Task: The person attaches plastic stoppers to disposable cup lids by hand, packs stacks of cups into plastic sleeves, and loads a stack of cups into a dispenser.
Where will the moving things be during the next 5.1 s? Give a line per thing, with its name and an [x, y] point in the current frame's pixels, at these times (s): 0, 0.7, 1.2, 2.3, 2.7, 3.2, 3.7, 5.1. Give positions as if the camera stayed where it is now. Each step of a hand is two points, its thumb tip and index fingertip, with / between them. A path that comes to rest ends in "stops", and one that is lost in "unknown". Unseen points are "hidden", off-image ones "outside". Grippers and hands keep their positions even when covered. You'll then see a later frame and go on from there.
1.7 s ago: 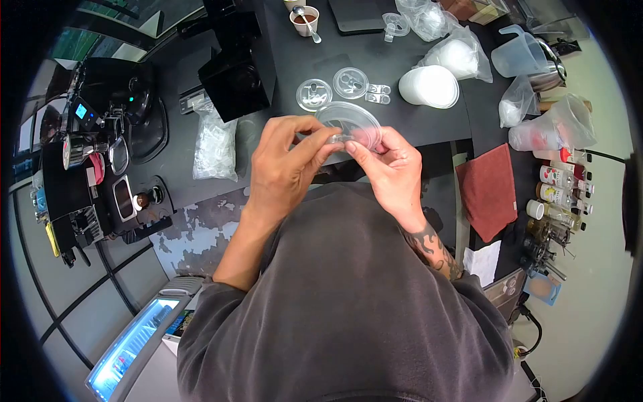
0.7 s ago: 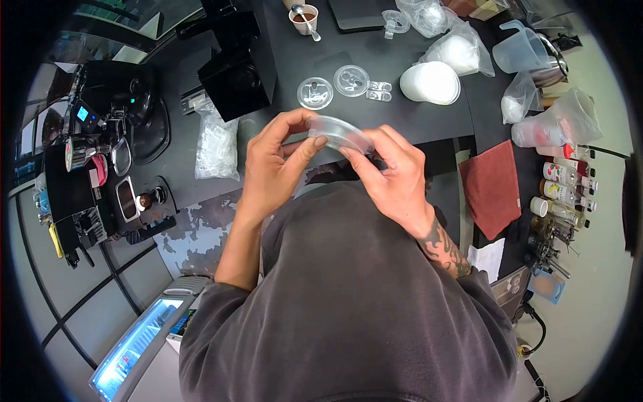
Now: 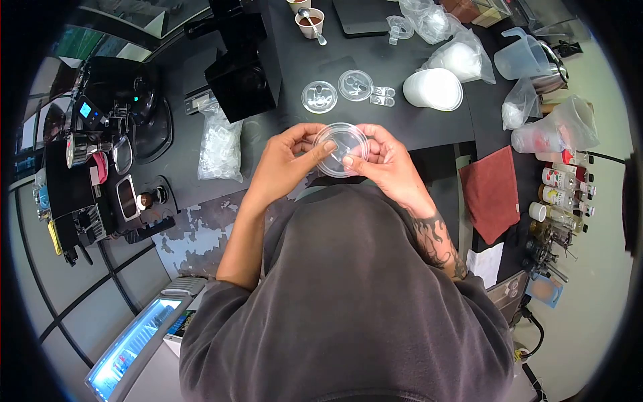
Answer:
clear plastic cup lid: [341, 150] [344, 138] [429, 132] [448, 85] [449, 87] [449, 87] [439, 63] hidden
white stack of plastic lids: [433, 89] [433, 89] [433, 89] [438, 90] [437, 90] [436, 89] [429, 68] [417, 47]
left hand: [331, 145]/[328, 133] [326, 132]/[331, 127] [409, 137]/[408, 103] [450, 111]/[438, 63] [446, 112]/[442, 62] [443, 105]/[443, 65] [448, 87]/[426, 39] [364, 97]/[360, 67]
right hand: [347, 159]/[349, 134] [359, 153]/[375, 110] [438, 142]/[430, 130] [455, 113]/[453, 97] [453, 115]/[451, 98] [447, 111]/[448, 94] [460, 104]/[460, 86] [391, 121]/[389, 105]

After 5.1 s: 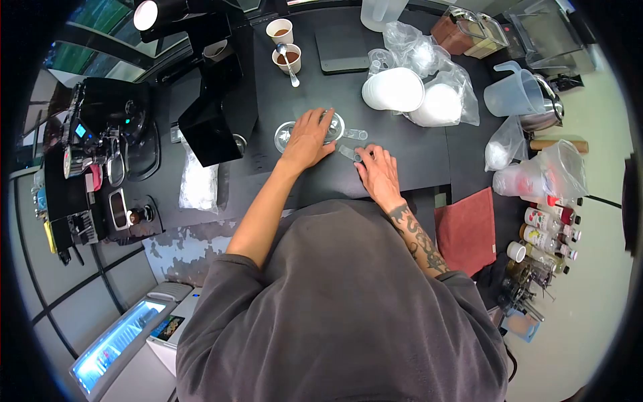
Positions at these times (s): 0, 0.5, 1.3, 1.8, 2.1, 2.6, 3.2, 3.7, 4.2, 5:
clear plastic cup lid: [330, 126] [311, 133] [306, 142] [310, 152] [313, 154] [317, 146] [307, 151] [296, 143] [293, 136] [298, 140]
clear plastic lid stopper: [350, 153] [355, 148] [319, 151] [301, 167] [312, 164] [316, 156] [328, 142] [307, 138] [315, 127] [312, 130]
left hand: [333, 142]/[331, 111] [286, 118]/[316, 124] [298, 155]/[306, 147] [303, 165]/[311, 149] [307, 168]/[317, 152] [311, 163]/[321, 146] [289, 152]/[296, 129] [291, 145]/[296, 107] [244, 124]/[297, 105] [281, 162]/[281, 102]
right hand: [359, 166]/[358, 150] [358, 158]/[354, 154] [335, 164]/[337, 156] [314, 182]/[309, 172] [323, 169]/[336, 153] [326, 168]/[328, 153] [329, 164]/[333, 152] [314, 159]/[313, 144] [320, 150]/[320, 133] [321, 164]/[308, 142]

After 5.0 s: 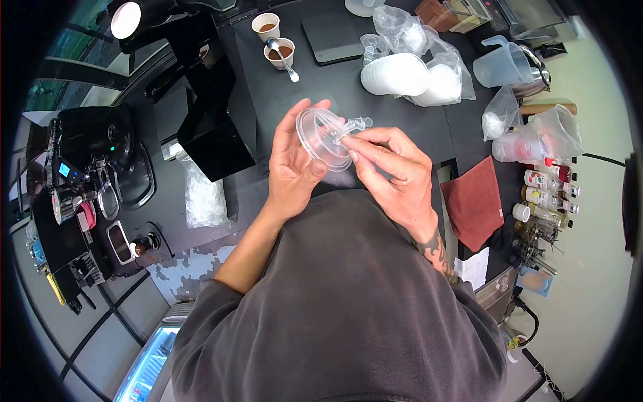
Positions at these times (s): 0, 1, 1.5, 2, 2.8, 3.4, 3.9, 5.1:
clear plastic cup lid: [325, 138] [340, 166] [354, 202] [355, 230] [338, 167] [339, 186] [336, 155] [341, 162]
clear plastic lid stopper: [351, 128] [348, 132] [356, 161] [362, 185] [337, 147] [340, 180] [328, 147] [331, 147]
left hand: [324, 165]/[302, 99] [345, 171]/[331, 135] [345, 187]/[342, 165] [350, 203]/[344, 182] [342, 191]/[327, 140] [349, 203]/[336, 165] [305, 135]/[316, 130] [326, 156]/[324, 144]
right hand: [358, 161]/[346, 140] [352, 161]/[353, 147] [353, 184]/[364, 171] [348, 204]/[360, 189] [349, 182]/[353, 162] [347, 183]/[348, 169] [341, 166]/[333, 140] [340, 165]/[332, 145]

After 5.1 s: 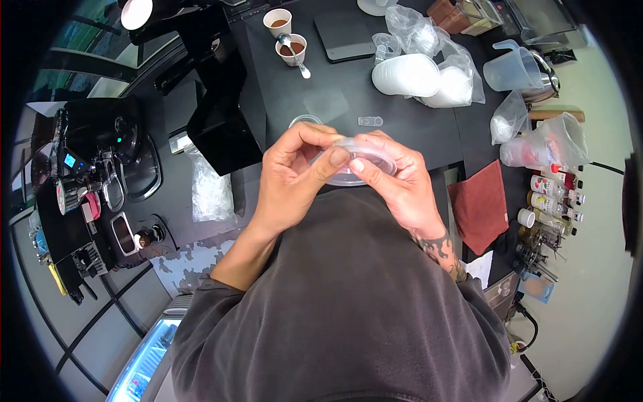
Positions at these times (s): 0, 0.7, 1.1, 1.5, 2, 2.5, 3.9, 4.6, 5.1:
clear plastic cup lid: [354, 161] [396, 164] [414, 164] [463, 165] [486, 128] [462, 114] [430, 72] [429, 70] [439, 71]
clear plastic lid stopper: [344, 146] [390, 153] [405, 166] [452, 171] [474, 134] hidden hidden hidden hidden
left hand: [340, 154]/[337, 142] [362, 154]/[367, 122] [389, 180]/[396, 149] [438, 171]/[453, 150] [463, 140]/[473, 117] [454, 121]/[440, 96] [433, 98]/[414, 47] [417, 98]/[411, 50] [385, 103]/[370, 74]
right hand: [352, 164]/[344, 143] [401, 159]/[405, 147] [411, 180]/[441, 132] [452, 170]/[467, 149] [475, 133]/[485, 114] [454, 148]/[475, 90] [436, 76]/[439, 58] [423, 85]/[429, 51] [454, 113]/[452, 101]

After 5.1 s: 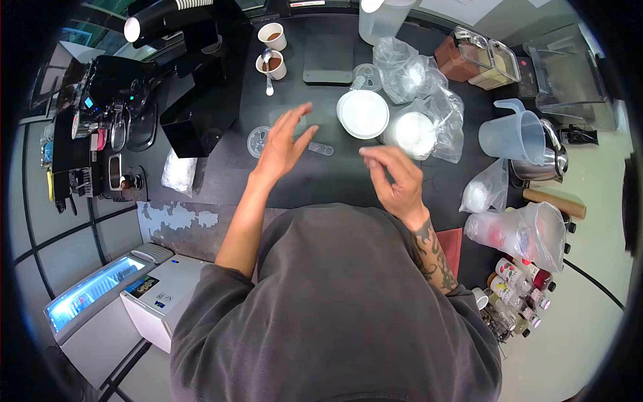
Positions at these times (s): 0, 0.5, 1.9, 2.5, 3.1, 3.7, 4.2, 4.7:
clear plastic cup lid: [260, 142] [262, 140] [256, 144] [244, 148] [224, 141] [208, 138] [254, 151] [189, 149]
clear plastic lid stopper: [320, 149] [320, 149] [319, 148] [259, 143] [249, 131] [231, 129] [248, 124] [233, 127]
left hand: [318, 135]/[311, 105] [276, 150]/[254, 129] [245, 134]/[260, 133] [229, 152]/[256, 141] [208, 129]/[244, 117] [200, 138]/[223, 108] [264, 171]/[250, 154] [233, 153]/[224, 130]
right hand: [371, 162]/[366, 149] [317, 197]/[316, 189] [321, 159]/[327, 151] [260, 150]/[264, 149] [248, 143]/[253, 143] [234, 145]/[242, 133] [254, 139]/[258, 131] [241, 145]/[243, 139]

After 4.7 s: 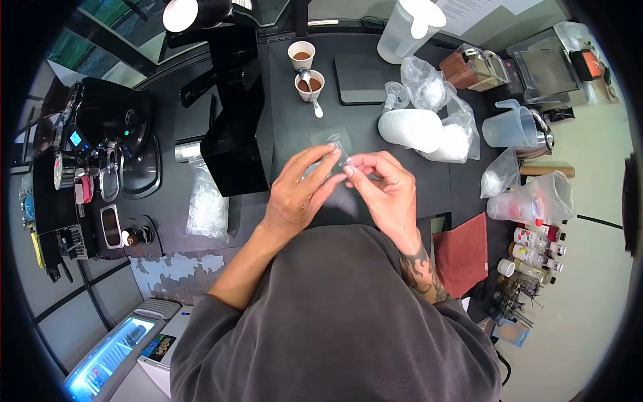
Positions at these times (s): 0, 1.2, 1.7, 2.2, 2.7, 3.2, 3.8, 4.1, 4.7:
clear plastic cup lid: [312, 171] [312, 171] [317, 175] [325, 182] [318, 165] [317, 173] [317, 179] [315, 182] [310, 177]
clear plastic lid stopper: [339, 150] [347, 159] [350, 169] [350, 157] [347, 147] [335, 154] [339, 159] [338, 161] [334, 163]
left hand: [337, 179]/[337, 153] [329, 181]/[329, 162] [320, 191]/[308, 161] [327, 198]/[318, 155] [337, 192]/[295, 128] [327, 201]/[299, 130] [333, 214]/[302, 132] [331, 215]/[302, 133] [324, 205]/[298, 135]
right hand: [351, 169]/[350, 162] [348, 166]/[349, 159] [353, 172]/[352, 167] [350, 168]/[350, 162] [348, 153]/[346, 149] [342, 169]/[344, 161] [343, 180]/[346, 171] [344, 185]/[342, 172] [343, 202]/[334, 176]

